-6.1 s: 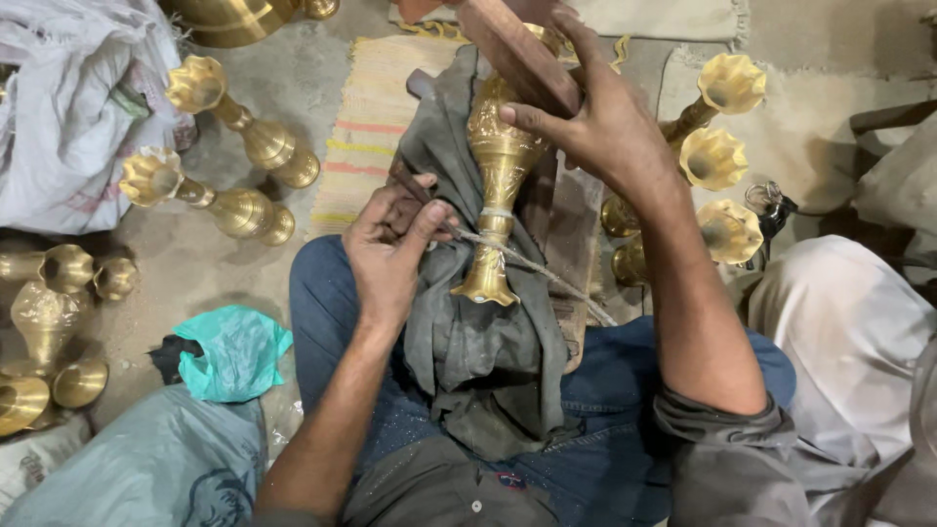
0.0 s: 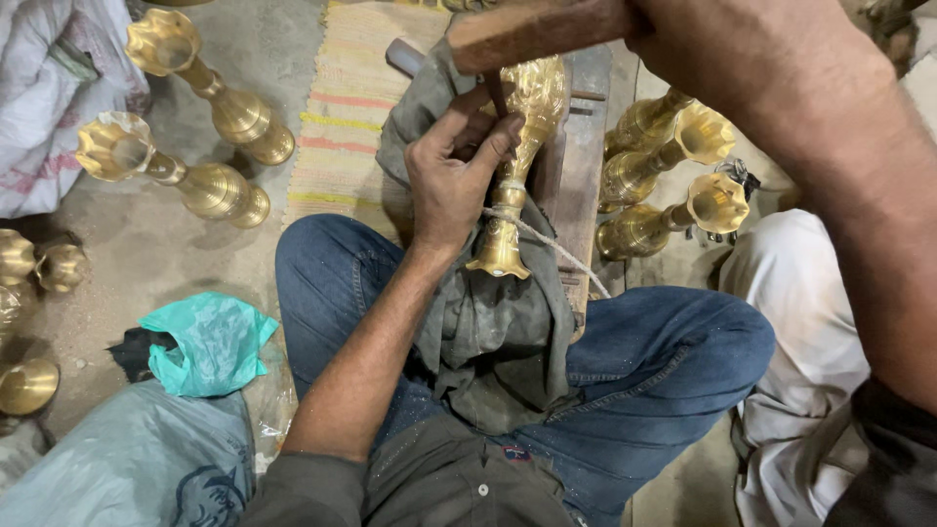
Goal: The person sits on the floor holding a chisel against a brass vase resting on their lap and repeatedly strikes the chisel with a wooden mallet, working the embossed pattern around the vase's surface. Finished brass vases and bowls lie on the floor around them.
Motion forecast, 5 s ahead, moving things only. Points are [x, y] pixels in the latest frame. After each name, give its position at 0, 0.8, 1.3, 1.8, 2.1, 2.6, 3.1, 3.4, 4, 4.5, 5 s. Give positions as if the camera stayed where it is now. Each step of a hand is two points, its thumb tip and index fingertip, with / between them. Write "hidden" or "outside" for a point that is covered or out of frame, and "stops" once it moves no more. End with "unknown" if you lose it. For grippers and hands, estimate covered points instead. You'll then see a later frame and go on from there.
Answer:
engraved brass vase: [524, 124] [524, 124] [524, 124] [525, 115] [531, 111] [557, 160] stops
small metal chisel: [496, 97] [508, 104] [511, 110] [457, 126] [498, 148] [601, 93] [609, 97] [607, 97] [611, 101] [609, 100] [605, 107]
wooden mallet: hidden hidden [550, 50] [601, 1] outside [657, 67] [676, 84] [682, 93] [665, 97] [712, 97] [651, 97]
left hand: [516, 120]/[499, 79] [523, 132]/[505, 94] [524, 132]/[507, 94] [490, 150]/[477, 118] [525, 178]/[517, 149] [589, 131]/[604, 75] [593, 134]/[608, 92] [590, 132]/[601, 90] [597, 131]/[600, 99] [590, 135]/[602, 96] [589, 139]/[599, 103]

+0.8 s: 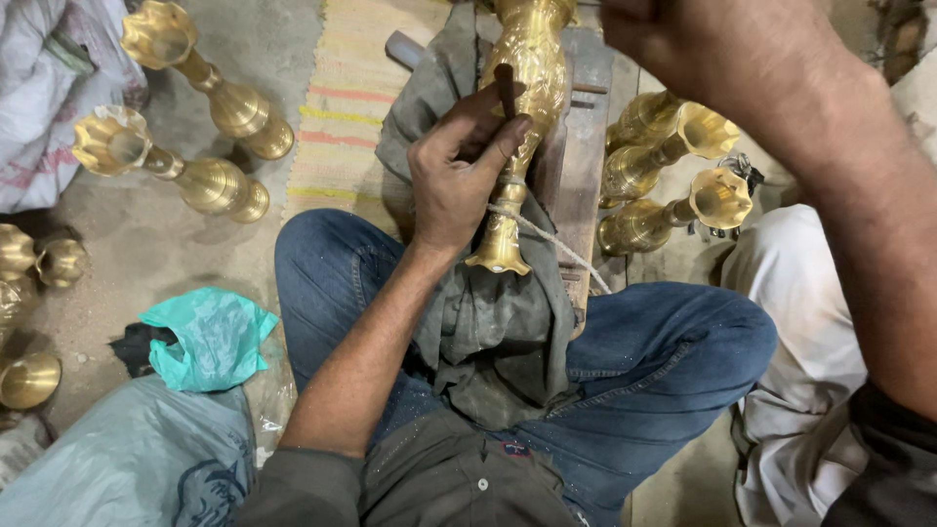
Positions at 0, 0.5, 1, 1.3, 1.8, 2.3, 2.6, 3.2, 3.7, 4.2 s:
engraved brass vase: [527, 114] [527, 114] [523, 108] [530, 104] [556, 154] stops
small metal chisel: [507, 97] [509, 103] [454, 119] [496, 142] [601, 85] [610, 89] [608, 89] [611, 93] [609, 92] [606, 100]
wooden mallet: hidden [550, 41] outside outside [659, 59] [678, 76] [684, 85] [666, 89] [715, 90] [652, 89]
left hand: [522, 125]/[503, 86] [523, 126]/[505, 86] [488, 144]/[474, 111] [523, 172]/[515, 142] [589, 124]/[605, 66] [593, 127]/[609, 84] [590, 126]/[602, 82] [597, 125]/[600, 92] [590, 128]/[603, 88] [589, 133]/[600, 96]
right hand: [620, 32]/[642, 15] [638, 33]/[663, 18] [545, 1]/outside outside [619, 114]/[673, 70] [684, 122]/[719, 90] [687, 131]/[718, 106] [671, 143]/[704, 112] [667, 141]/[694, 113] [668, 147]/[700, 105]

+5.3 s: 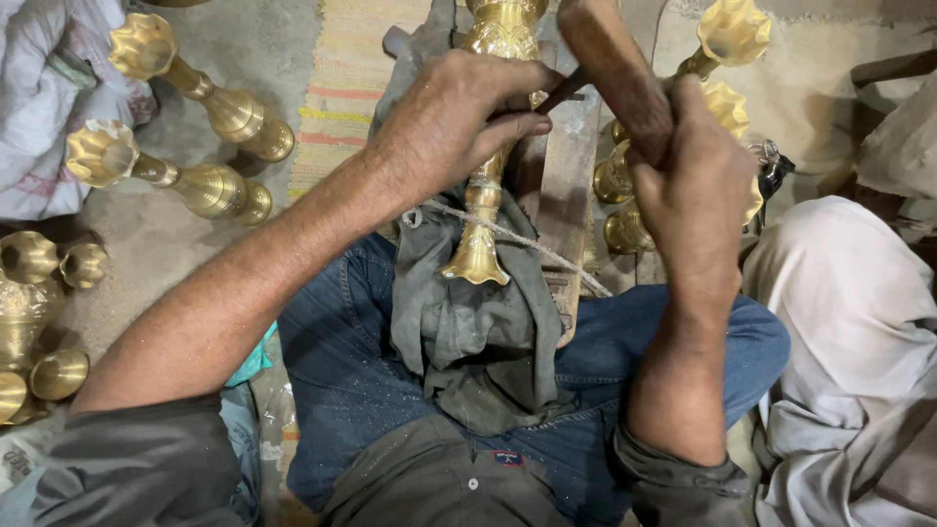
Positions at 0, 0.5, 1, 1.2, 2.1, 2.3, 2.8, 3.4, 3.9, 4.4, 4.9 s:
small metal chisel: [558, 92] [559, 94] [559, 94] [558, 94] [557, 98] [555, 98] [538, 93] [547, 96] stops
wooden mallet: [621, 79] [658, 82] [687, 75] [695, 79] [696, 86] [687, 80] [629, 76] [656, 84] [700, 77] [663, 80] [602, 86]
left hand: [543, 129]/[549, 89] [541, 133]/[549, 90] [539, 137]/[550, 90] [540, 135]/[549, 89] [542, 136]/[549, 87] [539, 140]/[545, 94] [524, 136]/[532, 84] [532, 135]/[542, 87] [524, 141]/[538, 90] [520, 138]/[531, 90] [527, 138]/[541, 84]

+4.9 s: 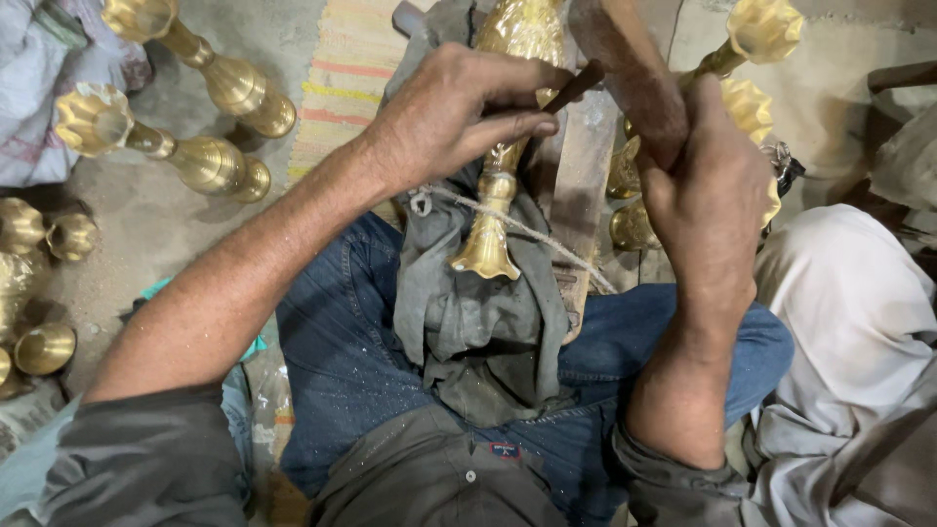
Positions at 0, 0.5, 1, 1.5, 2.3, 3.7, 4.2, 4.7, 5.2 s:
engraved brass vase: [507, 146] [507, 146] [507, 146] [487, 112] [492, 94] [515, 123] stops
small metal chisel: [571, 89] [557, 102] [560, 93] [392, 172] [417, 129] [575, 88] stops
wooden mallet: [632, 76] [656, 74] [694, 66] outside [572, 22] [671, 32] [593, 35] [668, 37] [603, 39]
left hand: [551, 128]/[569, 71] [540, 139]/[564, 90] [539, 133]/[557, 78] [421, 191]/[420, 151] [447, 164]/[438, 123] [562, 134]/[563, 87] [569, 133]/[574, 81] stops
right hand: [658, 140]/[689, 94] [659, 119]/[695, 88] [643, 141]/[678, 95] [493, 77]/outside [508, 81]/outside [632, 68]/[660, 34] [643, 72]/[663, 49] [648, 84]/[674, 45] [648, 92]/[672, 60]

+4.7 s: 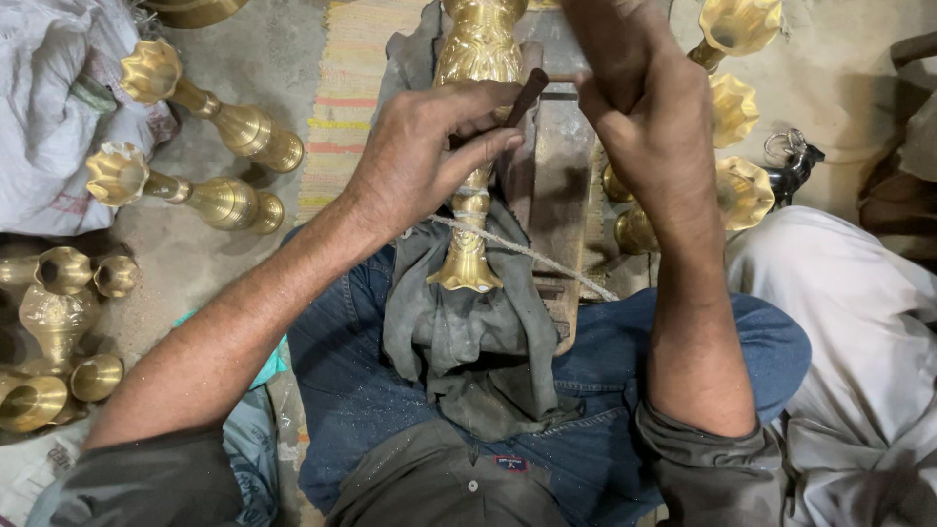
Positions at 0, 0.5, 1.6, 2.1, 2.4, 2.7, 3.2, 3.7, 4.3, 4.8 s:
small metal chisel: [523, 101] [522, 108] [521, 101] [521, 102] [519, 102] [518, 99] [516, 95] [506, 95] [506, 90] [505, 86]
wooden mallet: [612, 41] [543, 52] [573, 45] [643, 47] [555, 57] [568, 43] [622, 49] [577, 13] [541, 31] [548, 27]
left hand: [516, 148]/[515, 104] [516, 150]/[517, 98] [512, 145]/[507, 109] [513, 145]/[515, 96] [511, 145]/[507, 106] [510, 142]/[505, 107] [508, 139]/[497, 109] [502, 140]/[497, 91] stops
right hand: [601, 90]/[618, 49] [597, 98]/[613, 64] [595, 79]/[611, 44] [613, 87]/[625, 56] [591, 94]/[621, 64] [608, 85]/[620, 50] [624, 92]/[625, 68] [595, 48]/outside [612, 57]/[610, 10] [601, 65]/[609, 20]

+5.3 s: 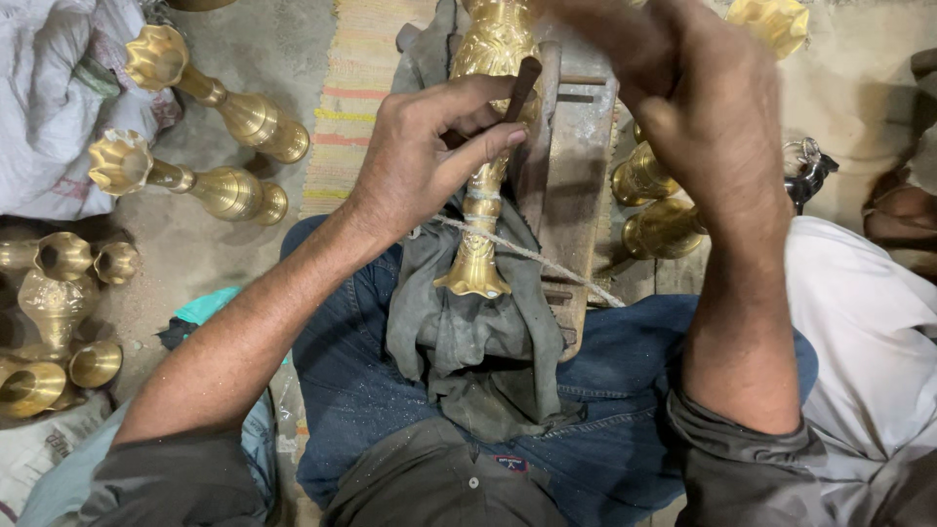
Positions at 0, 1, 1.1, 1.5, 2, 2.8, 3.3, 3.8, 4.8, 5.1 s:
small metal chisel: [520, 91] [510, 89] [509, 91] [508, 84] [498, 89] [451, 112] [455, 95] [457, 101] [451, 98] [449, 99]
wooden mallet: [615, 35] [645, 37] [567, 44] [648, 36] [554, 36] [594, 13] [531, 17] [544, 30] [558, 13] [554, 15]
left hand: [517, 139]/[509, 100] [510, 136]/[502, 86] [510, 135]/[502, 84] [510, 131]/[503, 83] [501, 133]/[487, 94] [460, 141]/[447, 97] stops
right hand: [631, 76]/[641, 37] [652, 70]/[646, 41] [646, 78]/[637, 51] [620, 64]/[651, 32] [633, 71]/[631, 21] [609, 72]/outside [620, 50]/[631, 7] [654, 31]/[649, 23] [626, 38]/[624, 0] [611, 53]/[624, 8]

